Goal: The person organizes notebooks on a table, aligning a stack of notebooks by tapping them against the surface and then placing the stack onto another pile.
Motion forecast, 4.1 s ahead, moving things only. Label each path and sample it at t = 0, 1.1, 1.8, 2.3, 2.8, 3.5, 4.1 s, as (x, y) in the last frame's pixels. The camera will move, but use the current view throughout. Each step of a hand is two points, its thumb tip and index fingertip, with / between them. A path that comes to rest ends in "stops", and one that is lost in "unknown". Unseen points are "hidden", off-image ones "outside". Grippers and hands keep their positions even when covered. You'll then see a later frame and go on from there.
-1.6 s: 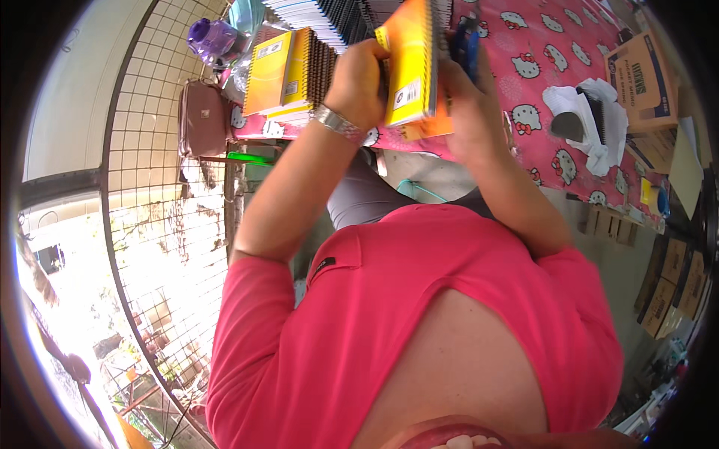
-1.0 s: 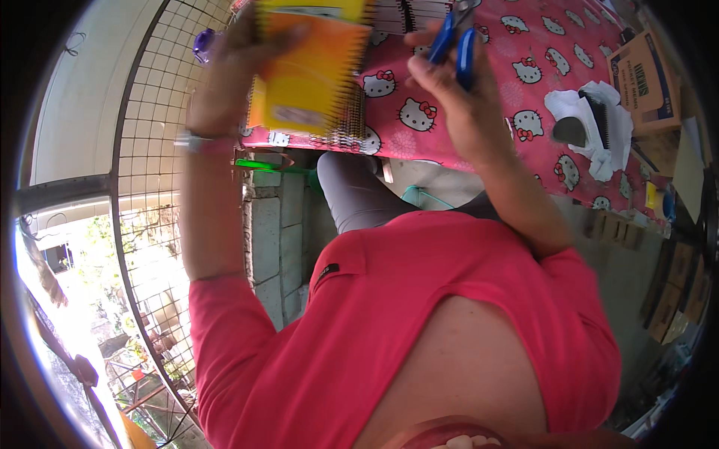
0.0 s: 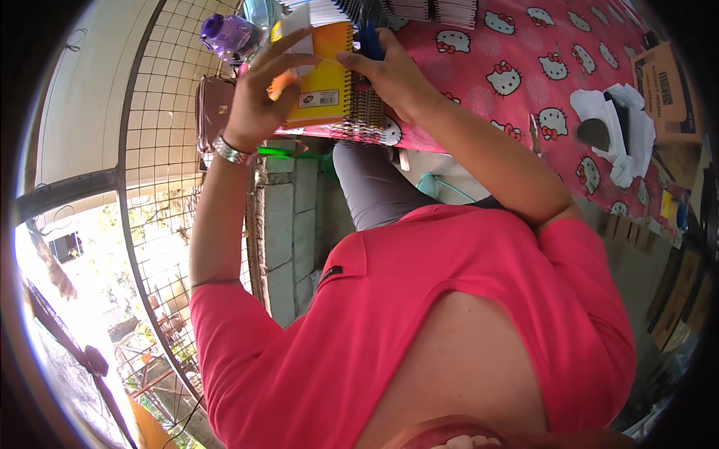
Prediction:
blue-handled pliers: (368, 36) (345, 59) (345, 89) (336, 90) (342, 91) (351, 92) (363, 126)
small bunch of yellow spiral notebooks: (315, 74) (294, 69) (289, 61) stops
left hand: (294, 82)/(314, 53) (294, 54)/(279, 30) (323, 114)/(314, 117) (311, 118)/(318, 121) (321, 113)/(323, 124) (243, 137)/(272, 134) (333, 64)/(296, 76)
right hand: (337, 56)/(354, 46) (330, 92)/(343, 68) (373, 91)/(347, 51) (367, 87)/(359, 66) (369, 81)/(360, 60) (367, 106)/(358, 73) (351, 123)/(358, 127)

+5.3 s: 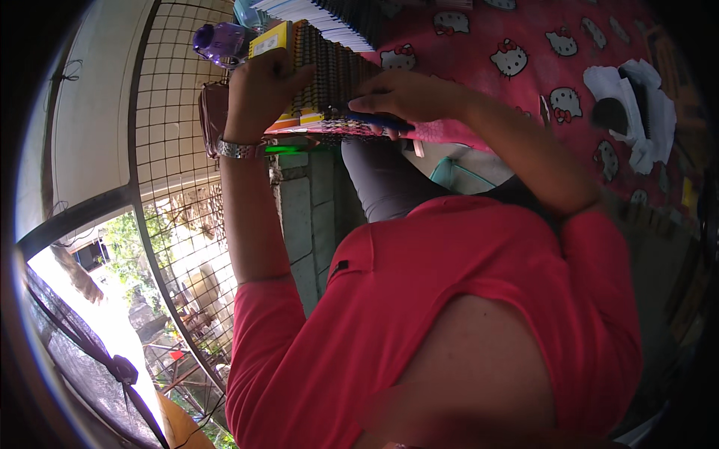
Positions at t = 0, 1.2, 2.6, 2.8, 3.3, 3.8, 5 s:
blue-handled pliers: (365, 119) (352, 104) (361, 101) (359, 104) (361, 106) (366, 107) (376, 106)
left hand: (312, 71)/(279, 82) (330, 126)/(324, 131) (331, 133)/(334, 136) (335, 131)/(338, 135) (337, 140)/(339, 131) (341, 131)/(340, 137) (358, 141)/(358, 127)
right hand: (356, 122)/(357, 111) (366, 111)/(353, 81) (378, 93)/(363, 77) (379, 102)/(362, 82) (382, 105)/(368, 88) (391, 109)/(378, 88) (388, 93)/(377, 85)

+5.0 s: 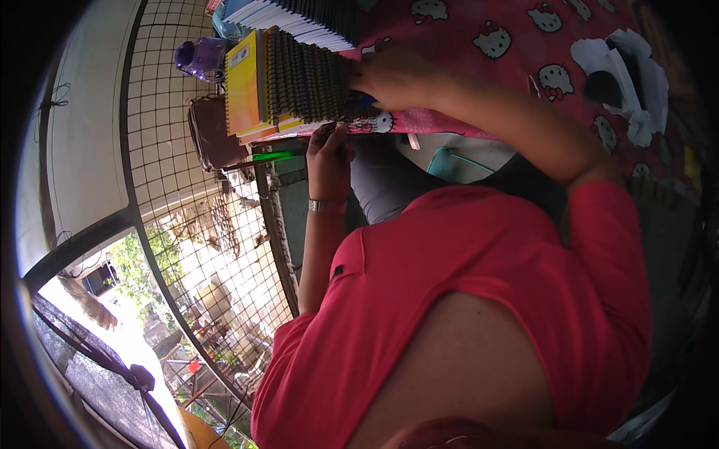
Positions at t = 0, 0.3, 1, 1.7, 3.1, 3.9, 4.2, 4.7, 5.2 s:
blue-handled pliers: (361, 103) (369, 98) (362, 108) (371, 109) (376, 113) (384, 108) stops
black spiral coil clippings: (334, 128) (332, 133) (331, 133) (336, 134) (347, 132) (350, 130) (350, 134) (355, 132) (358, 133)
left hand: (347, 141)/(346, 126) (343, 132)/(338, 132) (345, 135)/(342, 127) (353, 135)/(345, 130) (368, 131)/(355, 126) (368, 130)/(359, 126) (369, 127)/(356, 126) (376, 127)/(360, 123) (377, 128)/(358, 124)
right hand: (371, 90)/(360, 83) (382, 87)/(368, 79) (385, 98)/(375, 90) (380, 94)/(368, 85) (388, 98)/(381, 92) (394, 95)/(382, 88) (398, 100)/(392, 97) (402, 101)/(398, 98) (401, 100)/(401, 97)

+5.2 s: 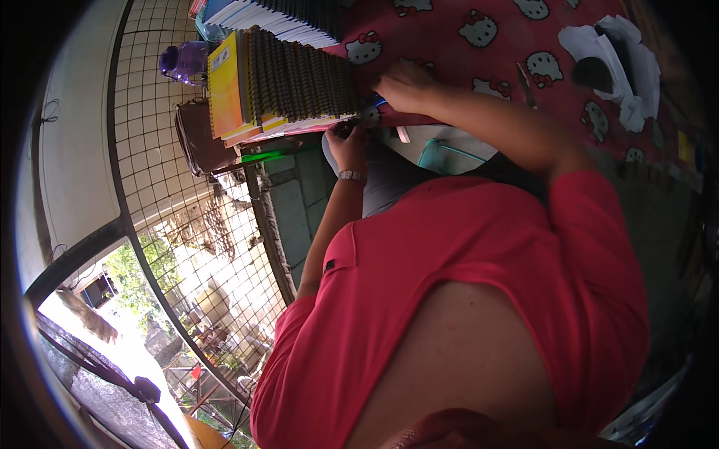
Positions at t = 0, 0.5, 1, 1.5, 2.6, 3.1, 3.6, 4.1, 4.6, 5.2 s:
blue-handled pliers: (376, 103) (385, 100) (429, 90) (359, 90) (330, 106) (331, 104) (333, 101) (341, 112) (339, 102) (344, 103)
black spiral coil clippings: (345, 129) (352, 127) (231, 90) hidden hidden hidden hidden hidden hidden hidden
left hand: (364, 123)/(345, 120) (364, 124)/(346, 120) (240, 87)/(231, 87) (183, 71)/(177, 62) (279, 87)/(263, 51) (271, 87)/(263, 54) (276, 89)/(263, 57) stops
right hand: (387, 93)/(387, 91) (396, 96)/(394, 90) (435, 94)/(426, 74) (354, 104)/(337, 68) (336, 125)/(316, 96) (327, 108)/(322, 94) (335, 117)/(323, 102) (346, 124)/(337, 113) (346, 121)/(333, 103) (343, 111)/(334, 97)

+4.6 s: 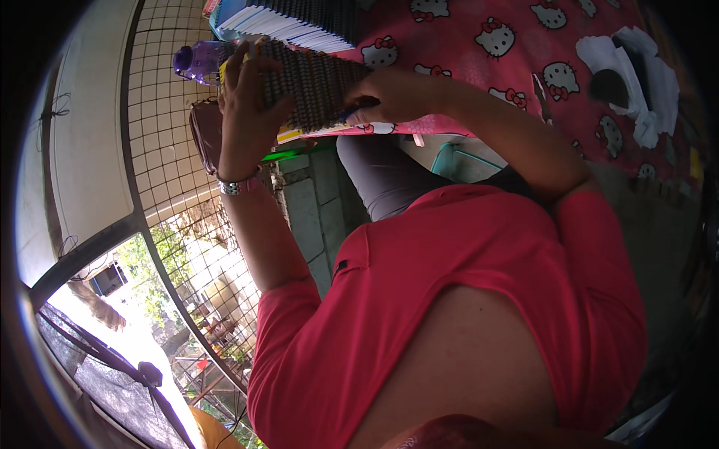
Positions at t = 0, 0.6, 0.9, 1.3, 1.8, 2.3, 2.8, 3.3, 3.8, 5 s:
blue-handled pliers: (354, 110) (359, 111) (360, 110) (360, 112) (369, 107) (373, 108) (376, 109) (379, 112) stops
right hand: (360, 130)/(348, 111) (357, 120)/(349, 105) (359, 122)/(353, 108) (368, 126)/(365, 112) (370, 123)/(364, 107) (373, 124)/(366, 104) (373, 119)/(370, 107) (376, 126)/(370, 107) (378, 126)/(374, 110) (390, 127)/(385, 116)

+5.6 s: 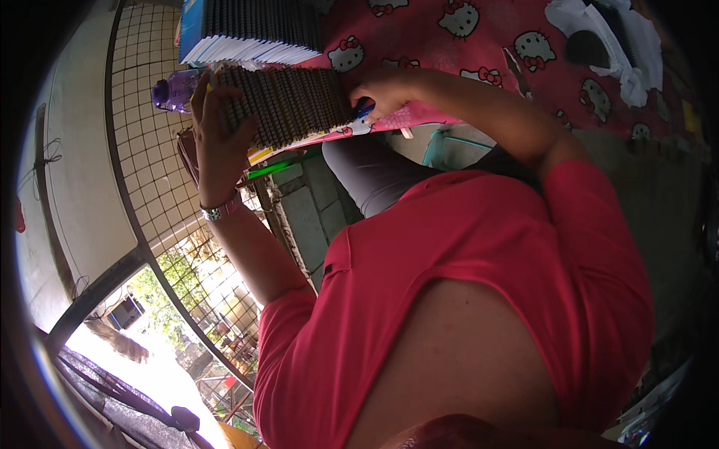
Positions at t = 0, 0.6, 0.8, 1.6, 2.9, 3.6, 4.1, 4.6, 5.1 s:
blue-handled pliers: (363, 110) (361, 107) (357, 110) (359, 107) (376, 64) stops
small bunch of yellow spiral notebooks: hidden hidden hidden hidden (229, 116) (283, 102) (281, 107) (274, 71) (241, 90)
tall stack of yellow spiral notebooks: (282, 107) (282, 107) (282, 107) (282, 107) (286, 101) (301, 97) (305, 97) (311, 109) (275, 130)
left hand: (249, 119)/(237, 92) (248, 119)/(237, 92) (249, 120)/(237, 92) (249, 120)/(236, 93) (269, 124)/(283, 107) (279, 138)/(286, 118) (278, 128)/(298, 113) (289, 144)/(304, 122) (184, 149)/(202, 97)
right hand: (365, 119)/(359, 107) (368, 119)/(365, 106) (370, 117)/(364, 104) (370, 110)/(359, 99) (340, 88)/(336, 70) (351, 65)/(339, 61) (356, 86)/(349, 80) (337, 48)/(332, 44) (254, 108)/(231, 73)

